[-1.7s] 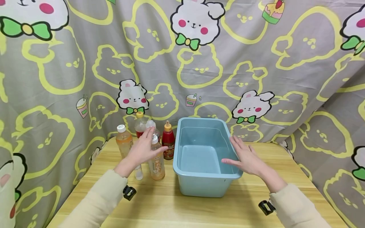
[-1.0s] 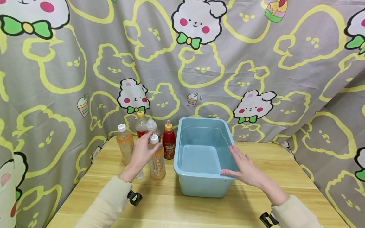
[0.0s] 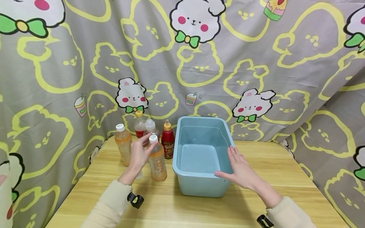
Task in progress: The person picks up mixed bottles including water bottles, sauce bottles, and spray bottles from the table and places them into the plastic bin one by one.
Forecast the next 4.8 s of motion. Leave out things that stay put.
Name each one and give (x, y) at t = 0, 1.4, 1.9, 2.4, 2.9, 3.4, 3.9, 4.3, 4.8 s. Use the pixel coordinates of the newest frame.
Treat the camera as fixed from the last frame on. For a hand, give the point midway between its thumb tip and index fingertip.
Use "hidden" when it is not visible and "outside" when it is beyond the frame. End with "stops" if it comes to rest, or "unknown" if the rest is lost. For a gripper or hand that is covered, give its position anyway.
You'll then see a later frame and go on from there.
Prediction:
orange drink bottle with white cap: (157, 160) (157, 143) (162, 131) (172, 122) (185, 121) (192, 125) (198, 131) (200, 136) (202, 138)
left hand: (154, 138) (156, 115) (162, 102) (173, 93) (188, 93) (195, 99) (200, 107) (203, 113) (206, 118)

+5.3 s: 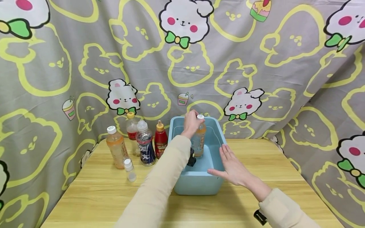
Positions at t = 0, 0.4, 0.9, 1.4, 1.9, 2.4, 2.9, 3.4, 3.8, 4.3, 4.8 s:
left hand: (202, 118) (204, 119) (206, 119) (208, 119) (209, 119) (209, 117) (209, 116) (207, 117) (202, 122) (192, 124) (181, 131)

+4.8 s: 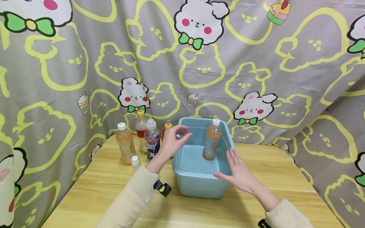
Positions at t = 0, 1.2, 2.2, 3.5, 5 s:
small clear bottle with white cap: (136, 164) (136, 164) (136, 164) (137, 167) (152, 163)
left hand: (190, 132) (150, 154) (136, 157) (136, 158) (151, 153)

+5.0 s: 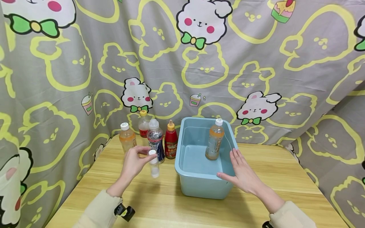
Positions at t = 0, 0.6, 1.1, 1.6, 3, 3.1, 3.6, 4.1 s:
small clear bottle with white cap: (154, 164) (162, 155) (170, 146) (181, 140) (200, 144) (200, 144) (204, 143) (207, 147)
left hand: (153, 153) (163, 144) (172, 134) (184, 127) (206, 133) (206, 133) (209, 134) (211, 139)

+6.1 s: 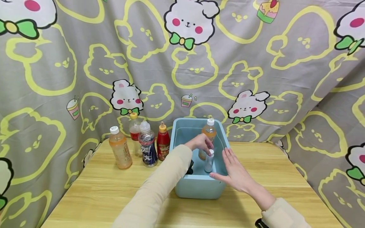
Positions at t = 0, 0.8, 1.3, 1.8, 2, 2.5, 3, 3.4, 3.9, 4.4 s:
left hand: (213, 153) (214, 155) (214, 156) (214, 153) (214, 150) (216, 141) (212, 131) (205, 127) (187, 125) (168, 121)

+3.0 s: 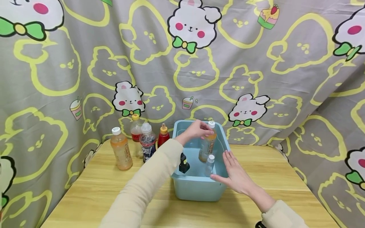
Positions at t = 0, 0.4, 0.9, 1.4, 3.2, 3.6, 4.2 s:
left hand: (213, 133) (206, 128) (188, 126) (169, 123) (147, 126) stops

